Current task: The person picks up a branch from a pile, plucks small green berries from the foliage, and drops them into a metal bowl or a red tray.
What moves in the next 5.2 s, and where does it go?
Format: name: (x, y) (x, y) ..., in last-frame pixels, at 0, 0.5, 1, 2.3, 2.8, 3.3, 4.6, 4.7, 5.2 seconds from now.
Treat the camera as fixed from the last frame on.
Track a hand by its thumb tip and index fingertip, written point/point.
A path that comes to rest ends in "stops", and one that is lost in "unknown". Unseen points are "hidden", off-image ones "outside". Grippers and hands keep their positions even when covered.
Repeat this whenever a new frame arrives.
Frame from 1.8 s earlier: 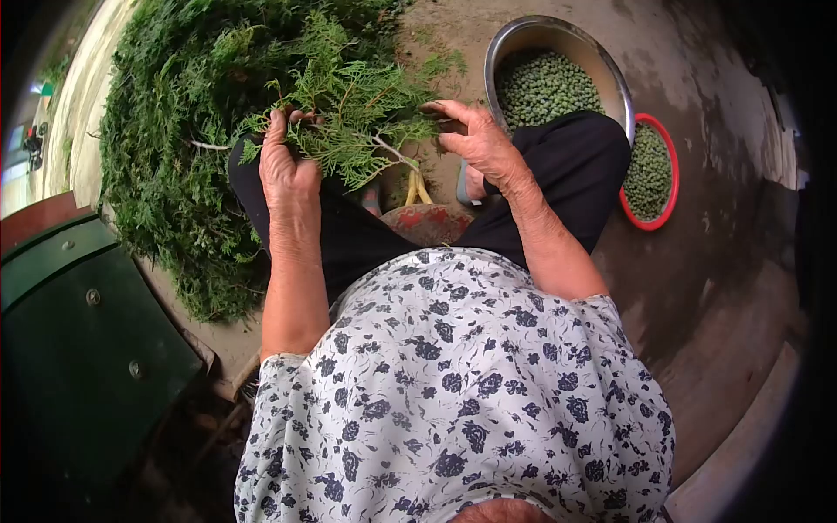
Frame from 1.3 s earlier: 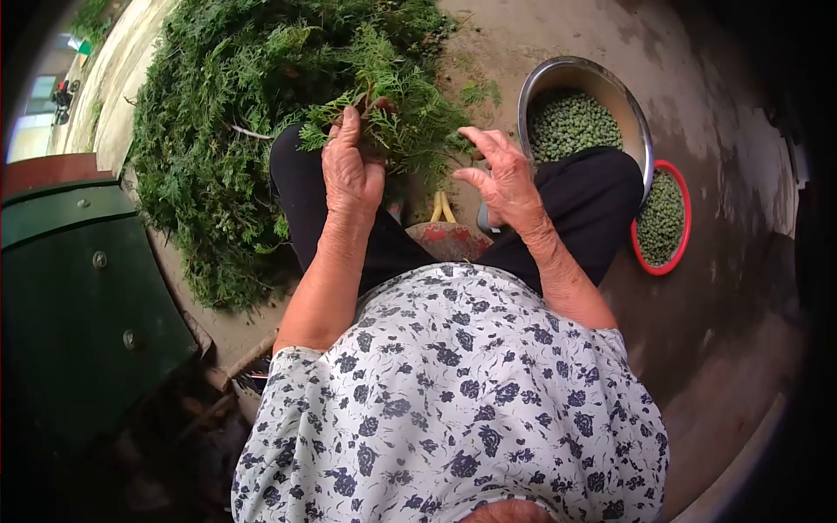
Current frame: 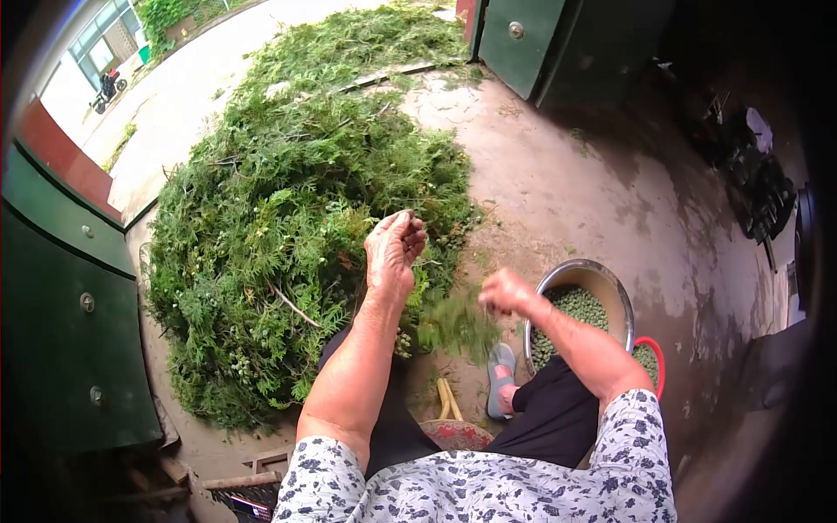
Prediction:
cypress branch with long curved stem: hidden hidden hidden (444, 221) (429, 207) (435, 215) (418, 214) (423, 215) (430, 219)
left hand: (401, 213)/(406, 211) (359, 201)/(367, 201) (382, 204)/(390, 199) (474, 249)/(461, 251) (454, 207)/(443, 212) (462, 216)/(448, 225) (442, 205)/(429, 216) (446, 205)/(432, 217) (451, 210)/(436, 224)
right hand: (481, 300)/(481, 300) (483, 242)/(480, 236) (470, 318)/(476, 304) (476, 202)/(472, 199) (466, 222)/(469, 214) (476, 223)/(475, 220) (498, 205)/(492, 203) (471, 223)/(472, 214) (480, 215)/(477, 215)

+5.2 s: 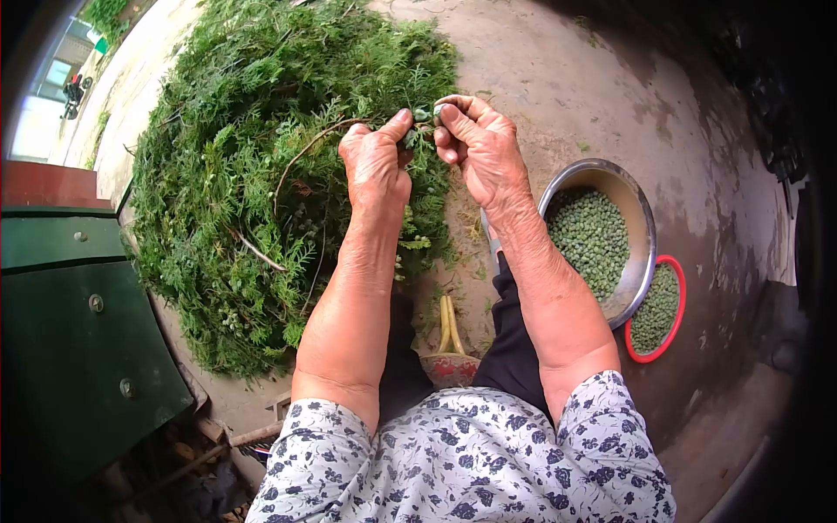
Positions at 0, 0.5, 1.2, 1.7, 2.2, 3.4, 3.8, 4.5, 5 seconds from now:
cypress branch with long curved stem: (373, 124) (381, 116) (376, 119) (371, 109) (371, 121) (369, 118) (398, 118) (411, 132) (432, 133)
handful of green berries: hidden hidden (472, 125) hidden hidden (478, 142) hidden hidden (542, 132)
left hand: (403, 107)/(385, 129) (414, 107)/(395, 119) (402, 105)/(380, 118) (409, 97)/(397, 105) (438, 124)/(427, 105) (367, 96)/(395, 91) (394, 96)/(425, 97) (445, 127)/(438, 116) (441, 155)/(458, 120)
right hand: (443, 108)/(440, 108) (426, 122)/(435, 109) (475, 91)/(468, 93) (446, 115)/(446, 105) (447, 129)/(444, 112) (462, 108)/(462, 103) (436, 131)/(431, 109) (464, 135)/(461, 114) (540, 97)/(532, 89)

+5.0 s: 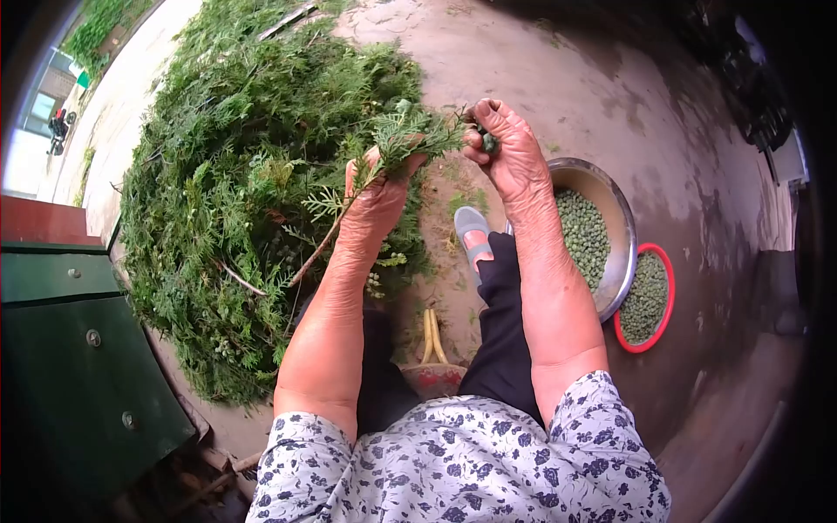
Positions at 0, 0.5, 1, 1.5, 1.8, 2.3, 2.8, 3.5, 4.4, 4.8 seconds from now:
cypress branch with long curved stem: (386, 154) (386, 162) (383, 145) (400, 161) (401, 156) (419, 162) (484, 212) (429, 336) hidden hidden
handful of green berries: (487, 140) (453, 124) hidden hidden hidden hidden hidden hidden hidden hidden
left hand: (397, 174)/(409, 138) (442, 168)/(436, 150) (413, 135)/(417, 133) (399, 130)/(405, 140) (407, 129)/(417, 131) (456, 183)/(436, 175) (373, 238)/(374, 210) (398, 379)/(396, 360) (124, 103)/(115, 97) (263, 289)/(262, 277)
right hand: (480, 107)/(473, 100) (442, 128)/(436, 116) (440, 126)/(442, 118) (600, 184)/(600, 186) (608, 213)/(602, 213) (453, 178)/(458, 139) (492, 192)/(486, 188) (458, 309)/(456, 298) (506, 248)/(503, 239) (585, 240)/(581, 231)

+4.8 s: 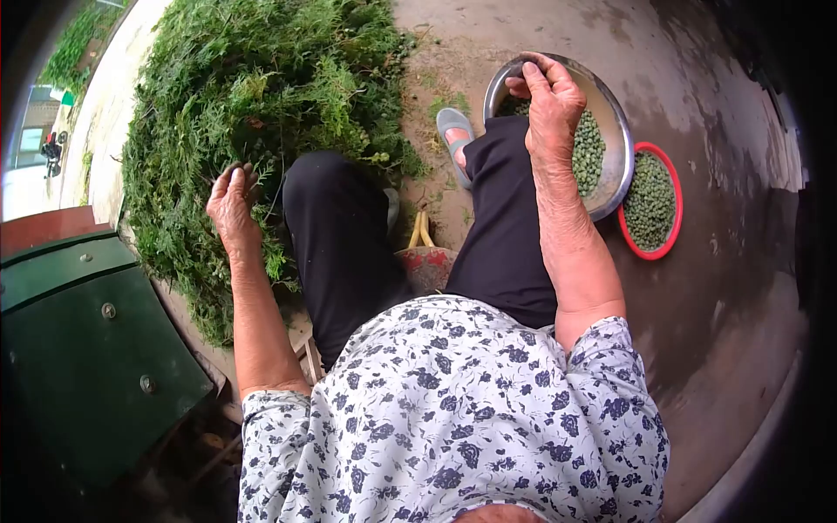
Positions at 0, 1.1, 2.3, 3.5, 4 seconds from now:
fan-shaped cypress sprig: hidden hidden hidden (300, 58) (241, 118)
left hand: (236, 170)/(237, 163) (331, 250)/(334, 248) (338, 175)/(340, 167) (318, 82)/(321, 86) (284, 166)/(292, 158)
right hand: (528, 64)/(522, 57) (521, 66)/(520, 54) (521, 72)/(521, 59) (439, 63)/(433, 61) (256, 136)/(256, 123)

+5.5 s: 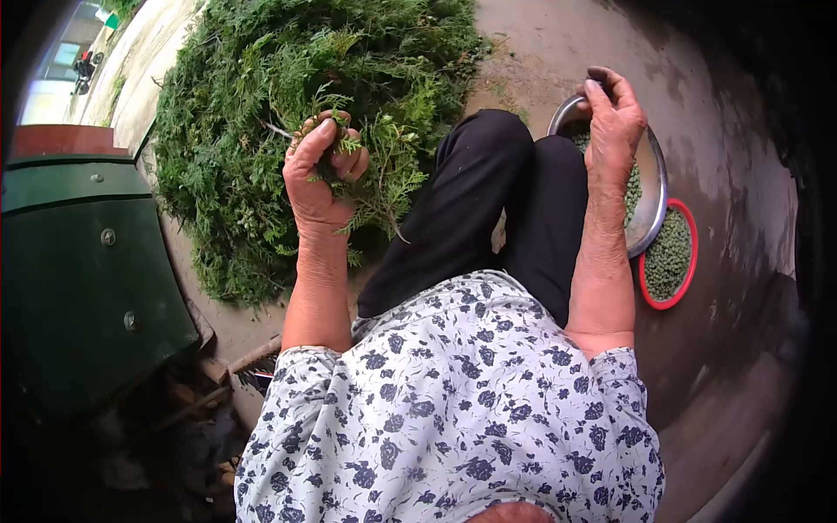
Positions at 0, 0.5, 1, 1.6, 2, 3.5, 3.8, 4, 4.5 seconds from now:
fan-shaped cypress sprig: (366, 163) (375, 171) (379, 156) (384, 151) (391, 161) (393, 192) (395, 197) (355, 195) (373, 167)
handful of green berries: hidden hidden hidden (377, 111) (393, 124) (413, 132) (442, 108) (464, 91) hidden
left hand: (319, 119)/(338, 112) (250, 144)/(305, 152) (318, 135)/(316, 134) (367, 129)/(367, 137) (379, 140)/(375, 152) (406, 175)/(409, 173) (406, 165)/(408, 170) (371, 148)/(369, 158) (334, 133)/(341, 132)
right hand: (588, 79)/(589, 69) (420, 138)/(416, 143) (399, 151)/(394, 150) (393, 181)/(392, 172) (400, 132)/(401, 114) (422, 102)/(402, 121) (409, 117)/(404, 124) (470, 68)/(460, 69) (577, 91)/(572, 79)

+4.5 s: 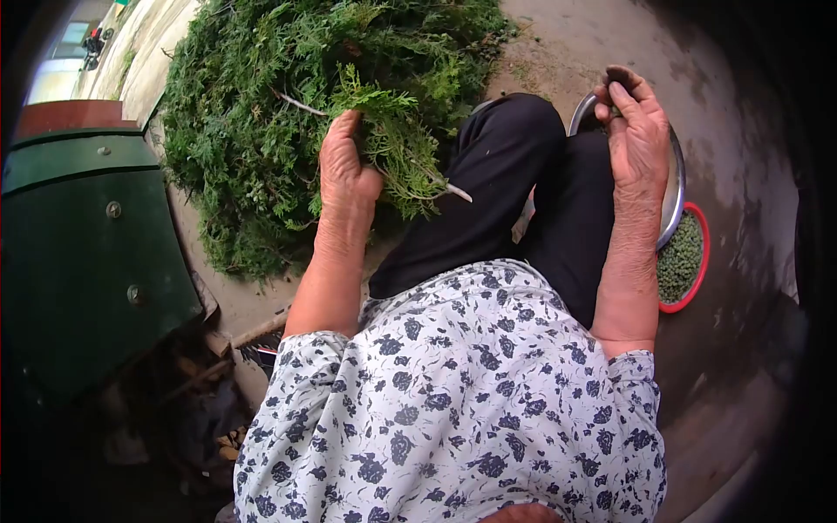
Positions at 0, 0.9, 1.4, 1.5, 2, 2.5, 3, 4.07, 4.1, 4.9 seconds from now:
fan-shaped cypress sprig: (392, 144) (343, 132) hidden hidden hidden hidden hidden hidden hidden hidden
large cypress branch with berries: hidden hidden hidden hidden hidden (303, 50) (326, 72) (340, 73) (336, 71) (306, 35)
left hand: (352, 106)/(360, 105) (336, 107)/(338, 106) outside outside (273, 115)/(268, 110) (265, 77)/(260, 58) (338, 124)/(332, 104) (308, 114)/(300, 104) (299, 117)/(292, 107) (245, 86)/(244, 90)
right hand: (614, 84)/(608, 71) (589, 111)/(584, 102) (585, 103)/(583, 97) (585, 105)/(583, 99) (576, 100)/(570, 93) (573, 102)/(568, 96) (565, 99)/(561, 94) stops

